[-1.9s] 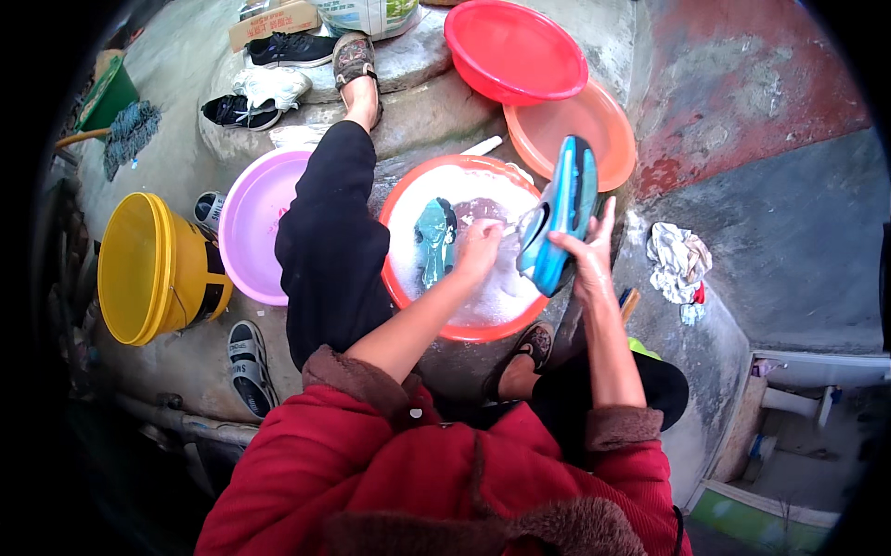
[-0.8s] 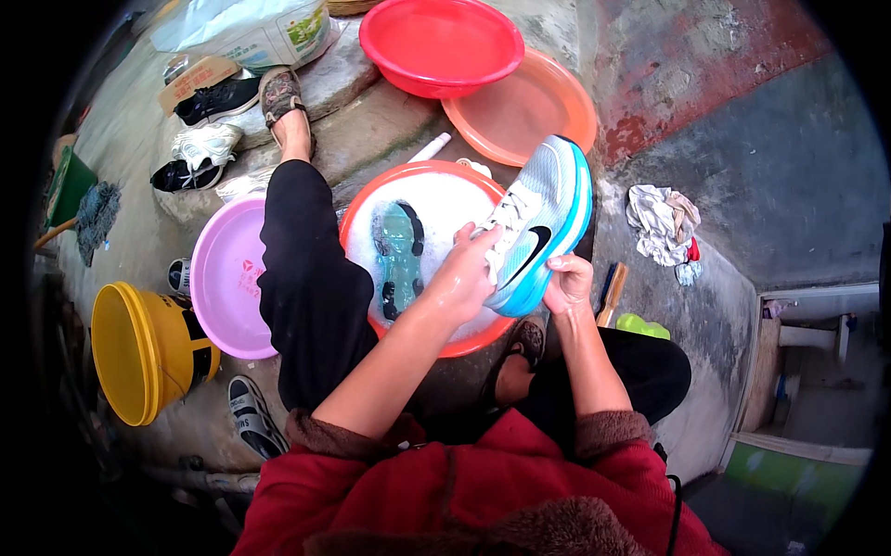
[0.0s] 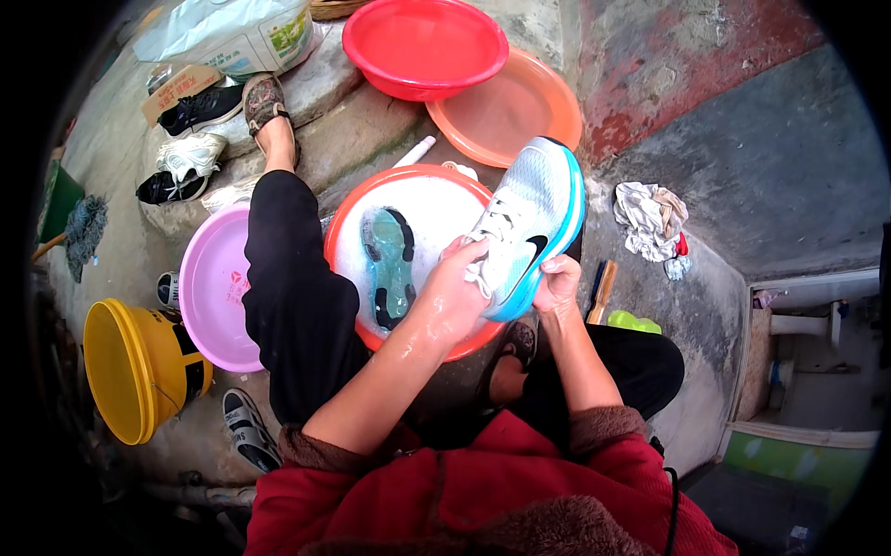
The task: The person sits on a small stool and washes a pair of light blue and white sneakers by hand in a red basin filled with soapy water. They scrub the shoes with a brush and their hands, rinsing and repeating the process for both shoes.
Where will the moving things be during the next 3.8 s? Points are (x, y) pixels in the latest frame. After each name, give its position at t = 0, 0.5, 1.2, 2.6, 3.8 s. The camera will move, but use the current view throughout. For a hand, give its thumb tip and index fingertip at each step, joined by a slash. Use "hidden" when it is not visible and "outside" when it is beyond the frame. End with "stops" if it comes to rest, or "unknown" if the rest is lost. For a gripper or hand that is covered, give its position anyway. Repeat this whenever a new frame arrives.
light blue and white sneaker: (528, 227) (538, 220) (530, 219) (513, 255) (504, 265)
light blue and white sneaker: (390, 265) (390, 265) (390, 265) (397, 264) (421, 279)
left hand: (484, 240)/(494, 230) (487, 253)/(478, 229) (477, 227)/(473, 210) (370, 254)/(372, 269) (422, 277)/(412, 265)
right hand: (548, 265)/(520, 224) (556, 264)/(531, 216) (567, 238)/(535, 206) (539, 245)/(514, 237) (523, 252)/(510, 250)

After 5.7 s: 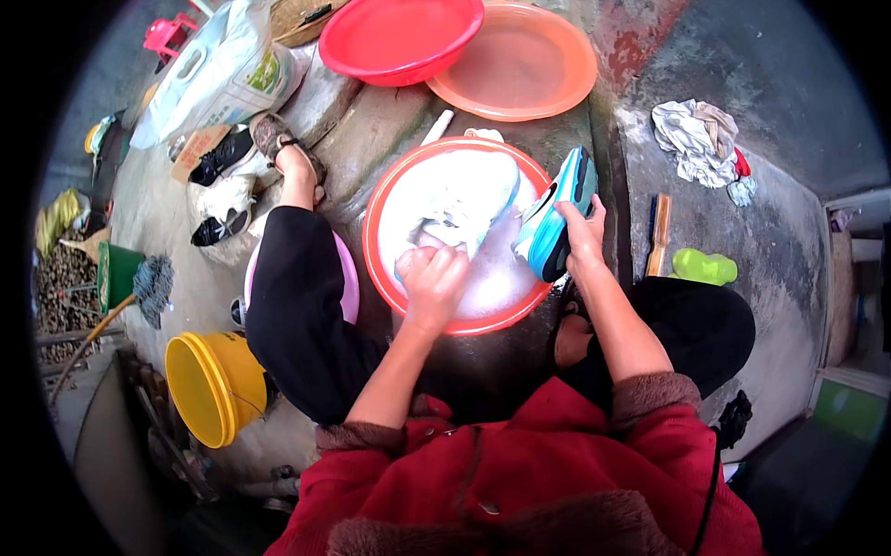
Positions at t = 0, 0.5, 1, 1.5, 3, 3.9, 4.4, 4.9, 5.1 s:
light blue and white sneaker: (558, 214) (547, 197) (524, 201) (496, 248) (505, 253) (509, 257) (507, 257) (494, 261) (494, 261)
light blue and white sneaker: (464, 206) (462, 198) (411, 192) (439, 268) (455, 263) (455, 288) (473, 308) stops
left hand: (460, 269)/(463, 260) (447, 269)/(454, 264) (412, 250)/(406, 242) (432, 250)/(420, 252) (468, 271)/(460, 210) (488, 272)/(483, 245) (492, 263)/(496, 248) (487, 255)/(487, 246) (481, 253)/(484, 246)
right hand: (558, 204)/(592, 196) (559, 203)/(562, 178) (571, 206)/(535, 191) (538, 215)/(506, 210) (540, 227)/(513, 220) (537, 217)/(511, 216) (534, 214)/(510, 208) (527, 216)/(496, 210) (528, 216)/(500, 210)

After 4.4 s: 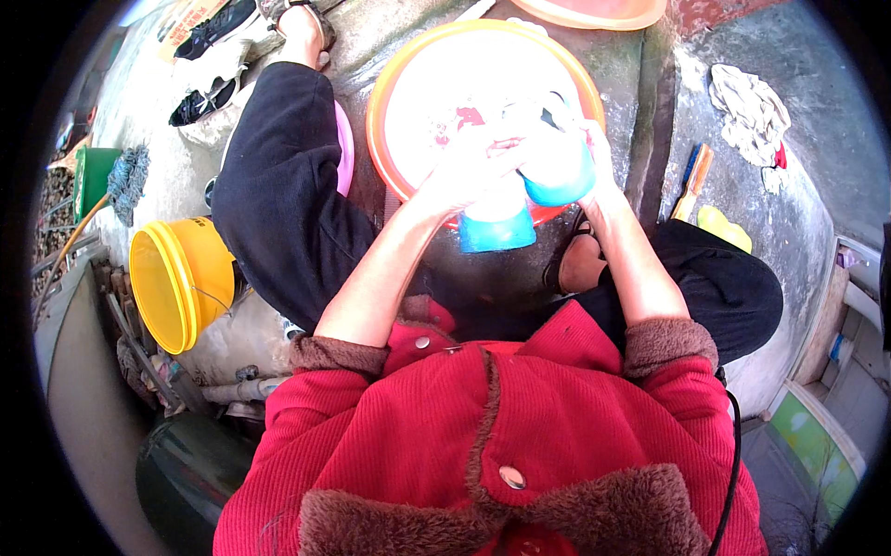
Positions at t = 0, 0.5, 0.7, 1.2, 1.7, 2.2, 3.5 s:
light blue and white sneaker: (554, 149) (547, 145) (542, 147) (547, 154) (559, 150) (530, 121) (530, 121)
light blue and white sneaker: (493, 202) (494, 202) (491, 203) (491, 204) (493, 209) (494, 187) (480, 173)
wooden scrub brush with blue bristles: (693, 182) (693, 182) (693, 182) (693, 182) (693, 182) (696, 185) (585, 131)
left hand: (529, 153)/(532, 138) (524, 143)/(524, 133) (513, 141)/(517, 133) (507, 135)/(519, 144) (535, 170)/(530, 130) (514, 133)/(513, 117) (477, 113)/(471, 92)
right hand: (578, 116)/(548, 104) (573, 114)/(536, 100) (572, 116)/(539, 102) (567, 120)/(535, 109) (578, 112)/(545, 115) (678, 198)/(701, 198) (585, 138)/(604, 109)

